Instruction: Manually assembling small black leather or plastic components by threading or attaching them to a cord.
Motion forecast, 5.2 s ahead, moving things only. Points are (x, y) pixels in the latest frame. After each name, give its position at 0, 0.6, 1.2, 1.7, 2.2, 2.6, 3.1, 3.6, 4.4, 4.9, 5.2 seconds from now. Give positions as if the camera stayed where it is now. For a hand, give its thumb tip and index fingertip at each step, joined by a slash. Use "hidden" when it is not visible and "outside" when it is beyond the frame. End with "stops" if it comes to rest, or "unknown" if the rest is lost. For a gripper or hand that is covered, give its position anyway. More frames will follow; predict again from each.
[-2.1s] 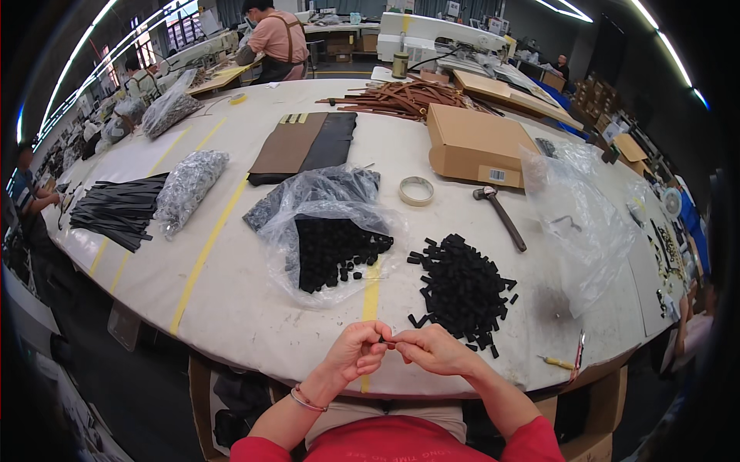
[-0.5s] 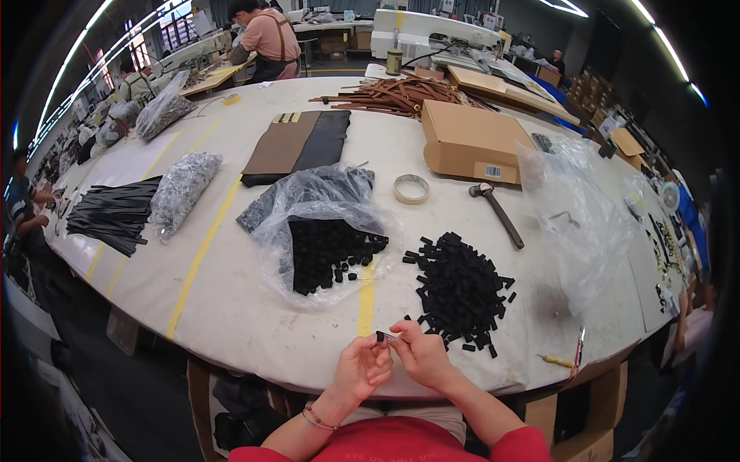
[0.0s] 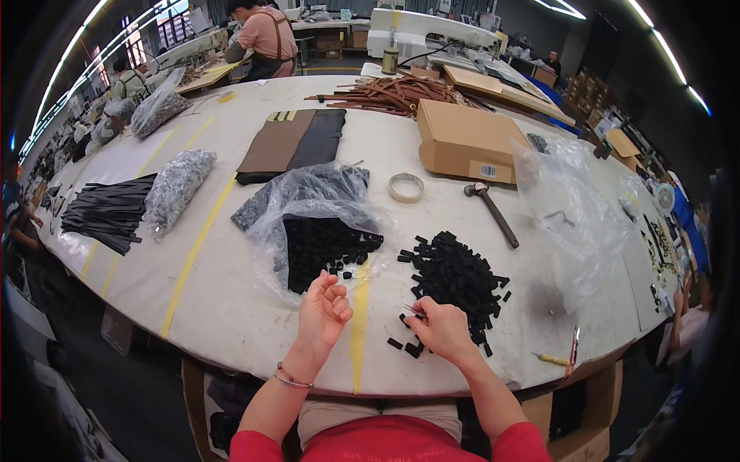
metal tweezers: (414, 311) (407, 315) (404, 329) (410, 334) (410, 335) (409, 338) (420, 322) (408, 329) (388, 341) (385, 336) (384, 322)
small black loop: (404, 318) (388, 328) (390, 327) (390, 329) (390, 328) (393, 330) (396, 338) (391, 347) (378, 338) (377, 336) (376, 318)
left hand: (331, 280)/(338, 284) (385, 325)/(390, 322) (381, 326)/(388, 325) (380, 329)/(386, 332) (385, 335)/(385, 335) (388, 337)/(385, 337) (389, 339)/(389, 341) (389, 350)/(387, 346) (372, 339)/(382, 332) (370, 337)/(380, 333) (386, 354)/(397, 345)
right hand: (410, 319)/(419, 311) (391, 331)/(395, 334) (393, 329)/(390, 319) (396, 334)/(393, 327) (396, 333)/(397, 329) (396, 336)/(400, 330) (398, 334)/(398, 331) (395, 353)/(399, 349) (390, 346)/(389, 350) (387, 344)/(391, 345) (386, 322)/(390, 324)

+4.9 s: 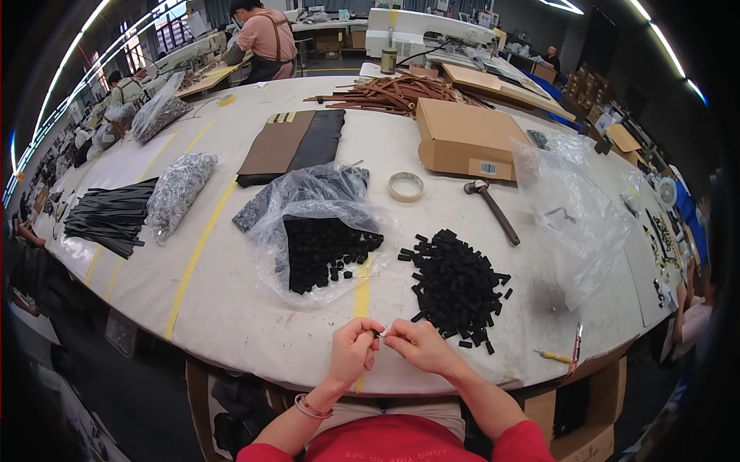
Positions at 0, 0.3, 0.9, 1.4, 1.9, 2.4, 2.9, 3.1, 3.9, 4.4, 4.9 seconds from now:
metal tweezers: (385, 335) (384, 321) (384, 334) (380, 336) (387, 320) (386, 318) (387, 320) (388, 322) (401, 334) (427, 325) (507, 428)
small black loop: (377, 335) (376, 317) (373, 329) (373, 323) (373, 330) (374, 327) (348, 274) hidden hidden hidden hidden
left hand: (370, 336)/(379, 331) (386, 353)/(396, 343) (362, 323)/(377, 337) (361, 321)/(372, 335) (365, 321)/(378, 334) (365, 321)/(372, 336) (347, 290)/(351, 301) (345, 261)/(344, 247) (348, 272)/(347, 272) (412, 342)/(417, 326) (339, 314)/(341, 282)
right hand: (387, 343)/(391, 343) (386, 321)/(389, 323) (395, 335)/(388, 323) (383, 331)/(381, 325) (376, 327)/(375, 325) (380, 323)/(381, 330) (382, 326)/(382, 327) (386, 326)/(387, 323) (395, 337)/(396, 332) (422, 330)/(422, 340) (495, 429)/(509, 427)

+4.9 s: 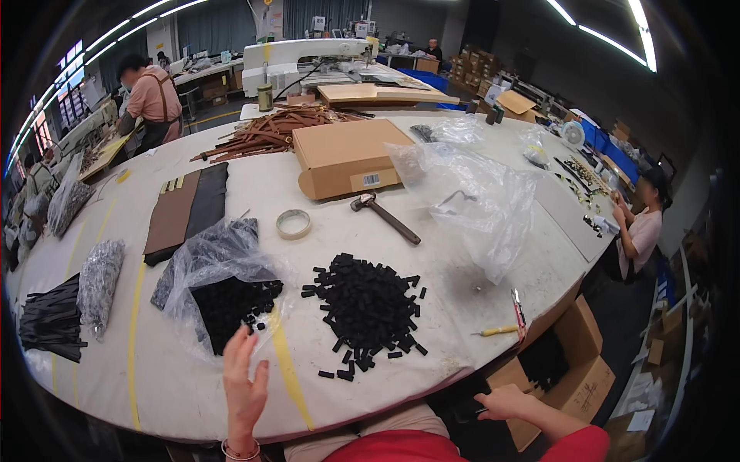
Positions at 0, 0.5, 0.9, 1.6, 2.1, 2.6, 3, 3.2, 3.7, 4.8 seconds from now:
metal tweezers: (481, 410) (405, 379) (373, 386) (329, 302) (305, 249) (327, 368) (333, 366) (336, 365) (344, 362) (335, 362)
small black loop: (326, 374) (326, 374) (326, 374) (326, 374) (326, 374) (326, 374) (329, 358) (324, 361) (319, 366) (321, 366)
left hand: (262, 367)/(252, 338) (222, 347)/(173, 318) (182, 323)/(171, 314) (185, 319)/(182, 318) (224, 326)/(216, 310) (264, 324)/(254, 304) (308, 349)/(301, 334) (319, 364)/(323, 356) (315, 368)/(324, 375) (317, 374)/(315, 373)
right hand: (468, 415)/(483, 408) (402, 387)/(398, 375) (370, 390)/(365, 378) (283, 262)/(291, 250) (300, 265)/(304, 254) (331, 376)/(337, 367) (335, 362)/(338, 358) (331, 363)/(334, 360) (325, 369)/(321, 361) (327, 369)/(331, 368)

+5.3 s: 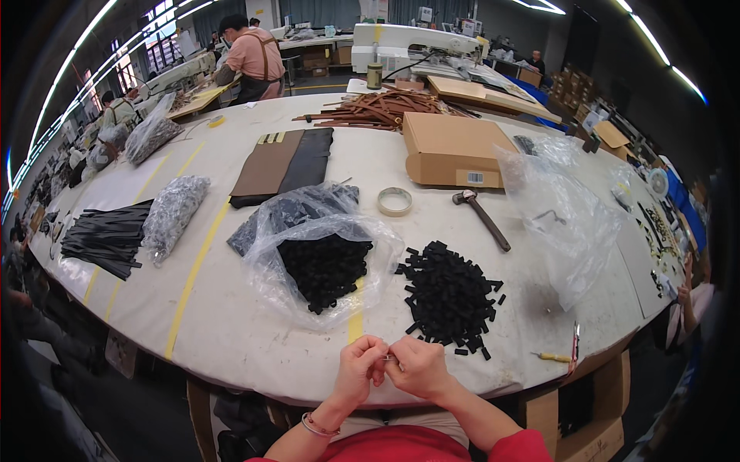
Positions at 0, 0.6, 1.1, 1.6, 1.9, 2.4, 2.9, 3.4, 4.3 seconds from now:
metal tweezers: (391, 357) (399, 352) (406, 347) (406, 342) (387, 343) (386, 354) (387, 358) (376, 347) (428, 339)
small black loop: (387, 357) (388, 351) (396, 367) (390, 356) (372, 342) (374, 348) (378, 356) (371, 348) hidden
left hand: (378, 345)/(381, 351) (383, 353)/(384, 352) (391, 368)/(392, 365) (386, 353)/(383, 350) (369, 342)/(373, 338) (369, 349)/(374, 343) (372, 356)/(381, 352) (366, 348)/(372, 341) (333, 299)/(348, 302)
right hand: (393, 355)/(395, 354) (394, 351)/(394, 349) (400, 364)/(402, 361) (393, 351)/(396, 351) (392, 347)/(390, 358) (390, 359)/(385, 362) (390, 364)/(386, 368) (381, 352)/(381, 352) (416, 345)/(419, 335)

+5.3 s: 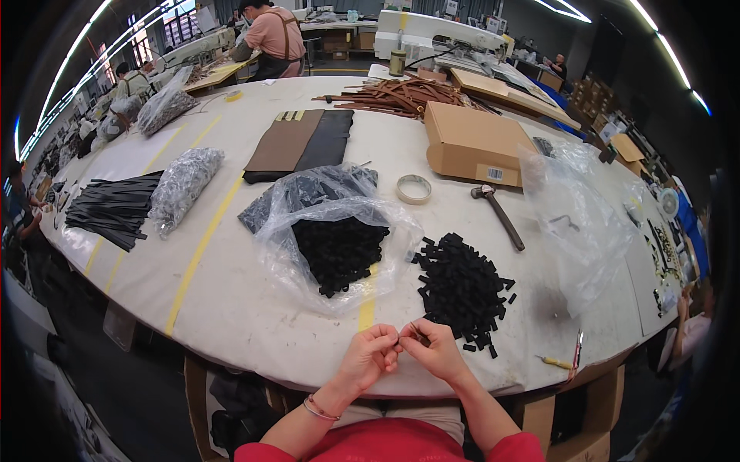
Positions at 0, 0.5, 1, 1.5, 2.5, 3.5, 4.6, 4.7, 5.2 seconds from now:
metal tweezers: (419, 335) (422, 329) (425, 329) (422, 330) hidden hidden hidden hidden (399, 341)
left hand: (392, 334)/(394, 333) (393, 333)/(392, 333) (395, 336)/(398, 336) (399, 336)/(396, 338) (401, 331)/(402, 333) (407, 332)/(406, 327) (394, 329)/(405, 330) (394, 328)/(405, 329) (387, 332)/(397, 335)

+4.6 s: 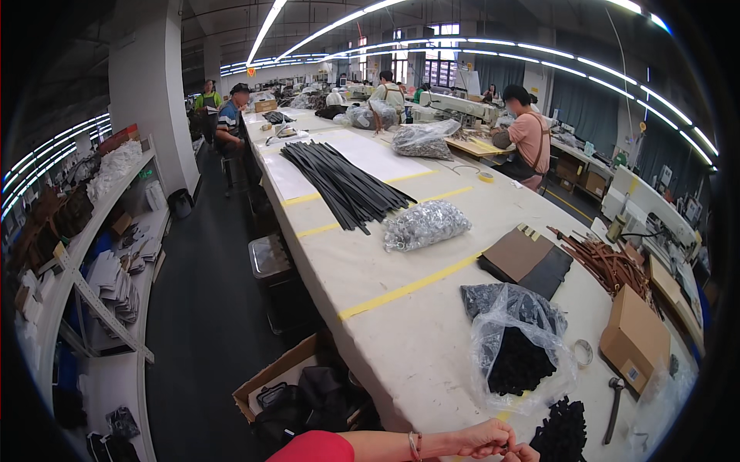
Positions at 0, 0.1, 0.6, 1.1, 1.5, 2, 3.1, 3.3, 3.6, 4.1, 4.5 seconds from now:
metal tweezers: hidden hidden (501, 452) (509, 435) (510, 442) outside (512, 456) (510, 457) (503, 457) (525, 454) (521, 449)
small black loop: hidden hidden (499, 448) (507, 430) (507, 437) hidden hidden hidden hidden hidden hidden
small black loop: hidden hidden hidden hidden hidden outside (506, 449) (505, 449) (503, 454) (505, 454) (498, 460)
left hand: (504, 442)/(510, 448) (506, 441)/(511, 446) (502, 441)/(505, 446) (500, 447)/(511, 444) (499, 432)/(503, 446) (510, 387)/(514, 394) (502, 450)/(499, 452) (500, 450)/(497, 449) (505, 449)/(500, 451) (502, 454)/(501, 454) (493, 460)/(494, 458)
right hand: (510, 452)/(504, 454) (511, 453)/(505, 454) (500, 455)/(499, 459) (511, 438)/(512, 439) (511, 446)/(516, 441) outside (504, 454)/(503, 455) (505, 454)/(506, 454) (505, 455)/(508, 454) (511, 453)/(511, 451) (504, 458)/(505, 455)

